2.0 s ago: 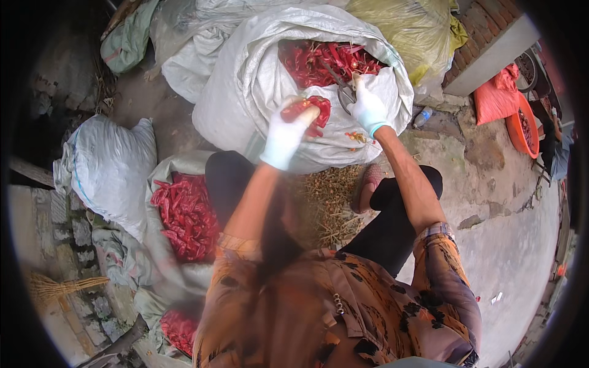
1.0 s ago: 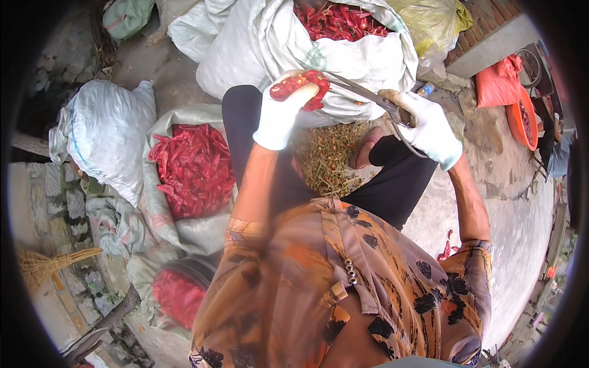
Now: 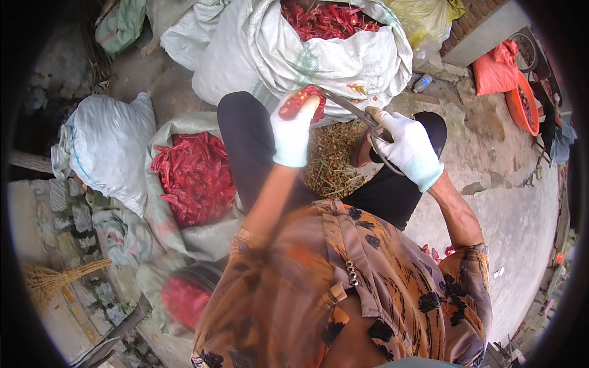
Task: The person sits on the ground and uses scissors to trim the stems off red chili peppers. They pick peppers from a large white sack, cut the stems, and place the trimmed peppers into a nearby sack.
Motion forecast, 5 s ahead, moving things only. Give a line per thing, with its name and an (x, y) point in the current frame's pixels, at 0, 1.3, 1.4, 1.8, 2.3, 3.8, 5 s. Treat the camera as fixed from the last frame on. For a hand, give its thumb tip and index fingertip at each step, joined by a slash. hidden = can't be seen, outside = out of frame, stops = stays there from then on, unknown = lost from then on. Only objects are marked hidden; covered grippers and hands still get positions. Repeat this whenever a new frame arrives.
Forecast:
metal scissors: (367, 121) (401, 132) (401, 132) (382, 142) (391, 139) (354, 159) (330, 42)
bunch of red chili peppers: (305, 101) (316, 115) (317, 116) (327, 120) (331, 127) (303, 158) hidden
left hand: (316, 100)/(311, 92) (324, 115)/(325, 102) (324, 115)/(326, 103) (326, 114)/(328, 101) (336, 118)/(338, 109) (301, 147)/(305, 140) (305, 33)/(301, 28)
right hand: (376, 137)/(372, 112) (414, 145)/(402, 117) (413, 145)/(401, 116) (383, 163)/(381, 142) (395, 154)/(391, 128) (354, 170)/(357, 159) (319, 11)/(322, 18)

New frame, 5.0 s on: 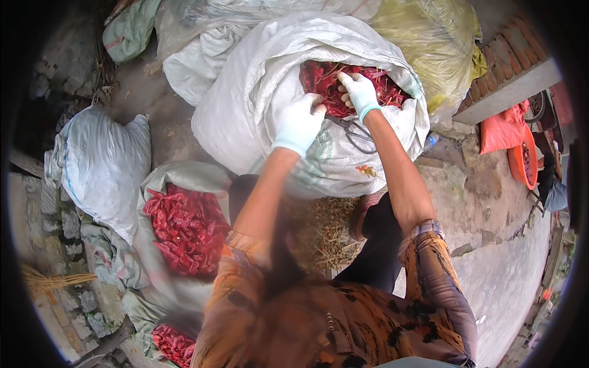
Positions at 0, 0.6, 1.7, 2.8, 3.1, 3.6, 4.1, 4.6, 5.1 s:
bunch of red chili peppers: hidden (332, 97) (293, 100) (331, 110) (333, 116) (328, 119) (308, 118) (302, 110) (309, 118)
left hand: (322, 107)/(318, 97) (338, 99)/(334, 91) (303, 94)/(310, 98) (336, 107)/(340, 97) (335, 110)/(344, 110) (342, 122)/(344, 131) (319, 121)/(324, 132) (313, 114)/(317, 115) (320, 122)/(321, 130)
right hand: (340, 73)/(341, 80) (345, 87)/(342, 85) (317, 75)/(328, 68) (350, 103)/(345, 98) (353, 99)/(347, 94) (350, 102)/(342, 102) (337, 105)/(329, 120) (323, 111)/(318, 103) (327, 121)/(325, 113)

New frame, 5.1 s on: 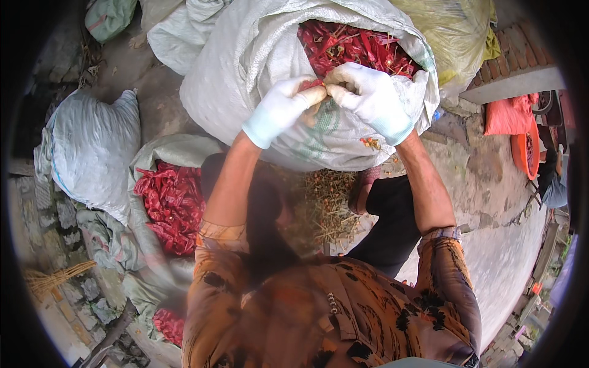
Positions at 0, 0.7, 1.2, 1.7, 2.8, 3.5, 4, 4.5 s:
bunch of red chili peppers: (311, 86) (315, 90) (311, 83) (318, 86) (302, 78) (282, 67) (293, 59) (305, 63)
left hand: (324, 91)/(324, 100) (327, 97)/(328, 101) (323, 87)/(327, 92) (331, 92)/(334, 96) (319, 82)/(318, 82) (307, 63)/(306, 56) (316, 56)/(308, 45) (323, 66)/(321, 63)
right hand: (332, 89)/(330, 81) (335, 90)/(334, 81) (341, 80)/(335, 85) (343, 84)/(336, 88) (346, 92)/(341, 102) (340, 49)/(341, 45) (361, 64)/(359, 70) (366, 75)/(368, 83)

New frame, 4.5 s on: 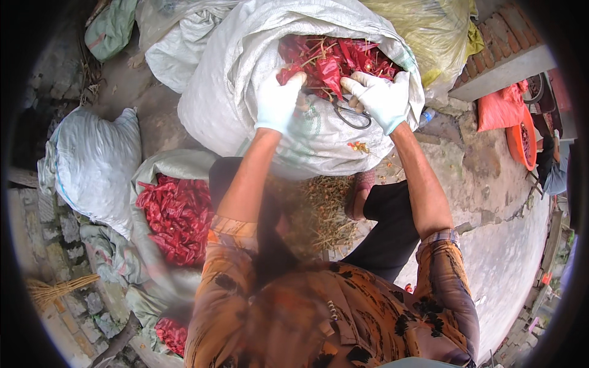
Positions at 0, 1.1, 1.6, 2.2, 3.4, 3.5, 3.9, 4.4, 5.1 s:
bunch of red chili peppers: (288, 75) (331, 105) (311, 96) (329, 106) (281, 155) (185, 161) hidden hidden hidden
left hand: (305, 76)/(303, 74) (346, 113)/(343, 116) (330, 103)/(325, 96) (346, 116)/(340, 102) (280, 152)/(281, 137) (206, 166)/(203, 154) (177, 179)/(164, 164) (302, 89)/(304, 75) (323, 95)/(318, 75)
right hand: (345, 80)/(349, 88) (348, 71)/(336, 67) (354, 76)/(342, 70) (362, 90)/(354, 85) (329, 146)/(332, 170) (321, 177)/(329, 190) (339, 91)/(342, 83) (344, 114)/(340, 117) (347, 90)/(342, 81)

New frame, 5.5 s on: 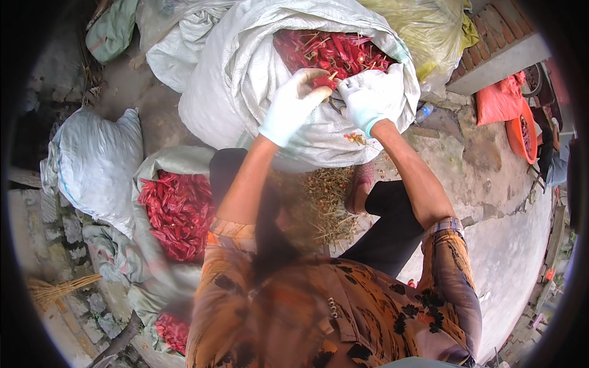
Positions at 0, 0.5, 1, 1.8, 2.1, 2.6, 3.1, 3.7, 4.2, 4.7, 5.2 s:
bunch of red chili peppers: (323, 83) (320, 92) (329, 84) (325, 101) (328, 98) (276, 80) (307, 83) (319, 82) (311, 87) (261, 78) (283, 80)
left hand: (327, 90)/(324, 74) (321, 97)/(321, 85) (329, 91)/(329, 79) (331, 109)/(329, 105) (330, 106)/(333, 102) (296, 77)/(295, 73) (317, 84)/(314, 59) (329, 89)/(322, 77) (324, 89)/(325, 84) (279, 72)/(283, 75) (304, 83)/(299, 75)
right hand: (339, 99)/(344, 87) (333, 85)/(337, 104) (351, 72)/(357, 107) (334, 97)/(335, 104) (349, 83)/(351, 112) (342, 80)/(350, 82) (345, 71)/(350, 66) (340, 76)/(342, 92) (348, 69)/(347, 98) (326, 100)/(323, 93) (349, 95)/(355, 91)

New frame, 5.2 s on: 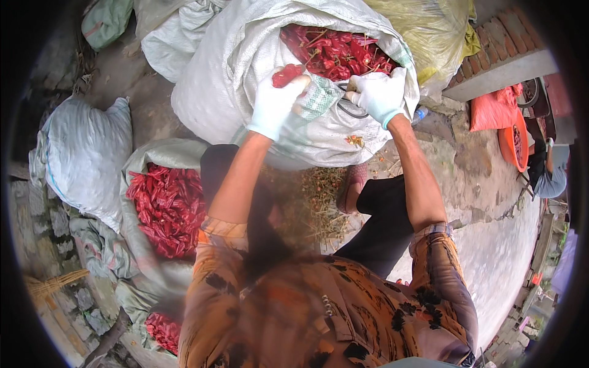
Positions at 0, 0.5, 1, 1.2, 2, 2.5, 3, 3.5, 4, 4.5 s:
metal scissors: (344, 101) (344, 101) (344, 101) (344, 101) (344, 101) (344, 101) (344, 101) (344, 101) (363, 118) (388, 217)
bunch of red chili peppers: (288, 75) (329, 89) (323, 95) (324, 101) (318, 93) (305, 76) (325, 79) (319, 79) (304, 81) (322, 152)
left hand: (310, 80)/(305, 71) (343, 92)/(340, 84) (336, 105)/(335, 94) (339, 110)/(340, 97) (328, 94)/(332, 89) (316, 75)/(319, 76) (334, 89)/(329, 59) (333, 82)/(329, 68) (317, 82)/(318, 82) (336, 149)/(339, 144)
right hand: (352, 95)/(358, 91) (357, 72)/(350, 76) (341, 96)/(345, 93) (342, 98)/(341, 109) (366, 79)/(373, 98) (372, 61)/(375, 57) (344, 73)/(342, 64) (347, 98)/(346, 78) (361, 121)/(360, 111) (359, 188)/(371, 158)

